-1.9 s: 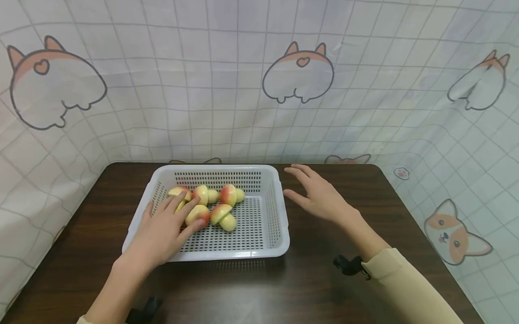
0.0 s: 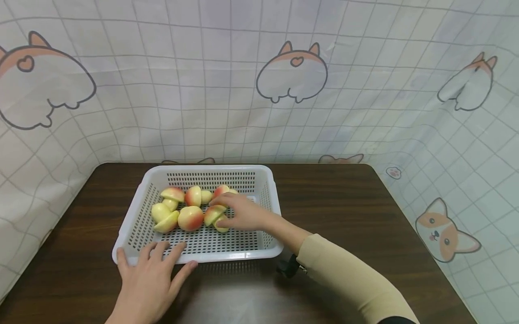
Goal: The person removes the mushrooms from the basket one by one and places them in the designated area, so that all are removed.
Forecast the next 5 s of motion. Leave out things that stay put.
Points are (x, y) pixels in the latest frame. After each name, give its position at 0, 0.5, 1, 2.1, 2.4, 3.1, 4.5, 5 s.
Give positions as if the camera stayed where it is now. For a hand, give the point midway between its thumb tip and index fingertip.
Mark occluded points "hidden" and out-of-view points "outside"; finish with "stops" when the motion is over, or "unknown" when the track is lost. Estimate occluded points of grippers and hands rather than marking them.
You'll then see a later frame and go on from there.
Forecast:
yellow toy mushroom with red-tinted cap: (217, 217) (216, 219) (223, 224) (225, 218) (227, 214) (249, 198) (293, 189) (294, 195)
right hand: (215, 212) (214, 217) (220, 221) (217, 216) (219, 212) (241, 195) (286, 183) (287, 189)

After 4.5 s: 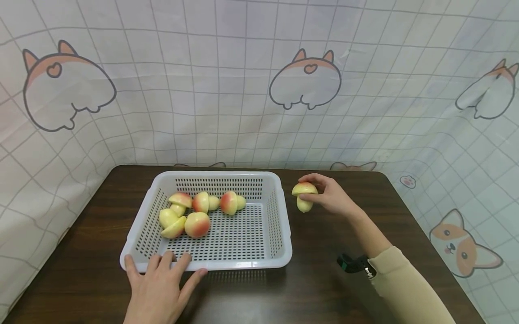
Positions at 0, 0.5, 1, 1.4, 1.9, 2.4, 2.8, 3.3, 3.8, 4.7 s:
right hand: (297, 188) (298, 194) (297, 197) (297, 196) (304, 194) (306, 179) (296, 172) (275, 171) (253, 180) (233, 199)

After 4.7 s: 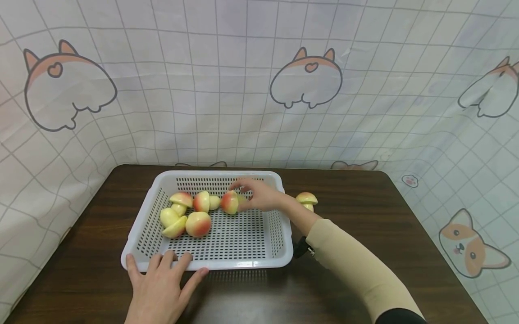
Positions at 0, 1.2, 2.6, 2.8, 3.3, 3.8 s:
yellow toy mushroom with red-tinted cap: (233, 202) (236, 209) (235, 206) (235, 204) (236, 199) (246, 193)
right hand: (234, 198) (234, 208) (230, 204) (229, 202) (231, 195) (241, 189)

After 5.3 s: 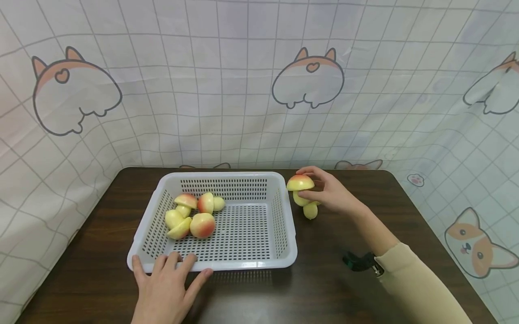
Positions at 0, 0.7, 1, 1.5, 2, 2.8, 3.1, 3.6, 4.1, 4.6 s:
yellow toy mushroom with red-tinted cap: (301, 188) (324, 191) (330, 192) (333, 198) (332, 202) stops
right hand: (295, 184) (320, 186) (326, 187) (330, 192) (327, 196) (327, 196) (326, 196) (325, 195) (329, 191) (326, 185)

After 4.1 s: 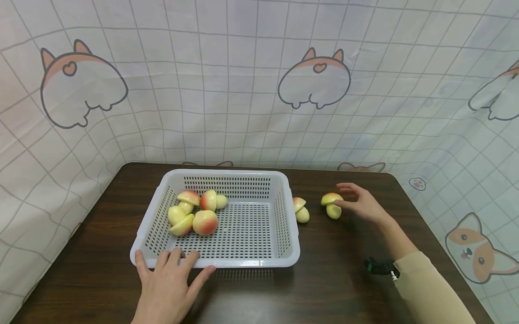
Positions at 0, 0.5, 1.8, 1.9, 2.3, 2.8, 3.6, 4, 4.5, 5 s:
yellow toy mushroom with red-tinted cap: (300, 209) (300, 209) (300, 208) (301, 208) (307, 205) (310, 204) stops
right hand: (332, 192) (329, 186) (295, 204) (296, 203) (301, 200) (305, 199) (309, 198) (306, 186) (282, 170) (249, 170)

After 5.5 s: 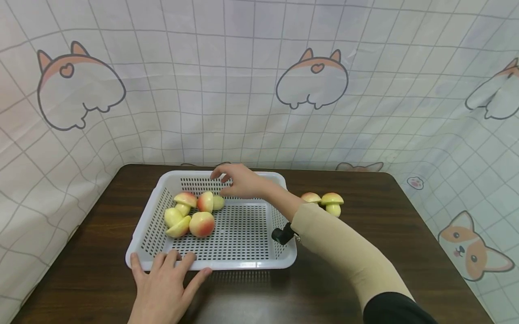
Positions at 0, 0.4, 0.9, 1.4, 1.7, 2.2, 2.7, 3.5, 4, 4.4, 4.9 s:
yellow toy mushroom with red-tinted cap: (210, 202) (210, 202) (210, 203) (212, 204) (214, 206) (215, 208) (214, 205) (227, 193) (249, 188) (270, 183) (299, 185)
right hand: (217, 186) (208, 194) (209, 204) (211, 203) (210, 205) (209, 207) (208, 203) (221, 191) (242, 184) (264, 180) (291, 182)

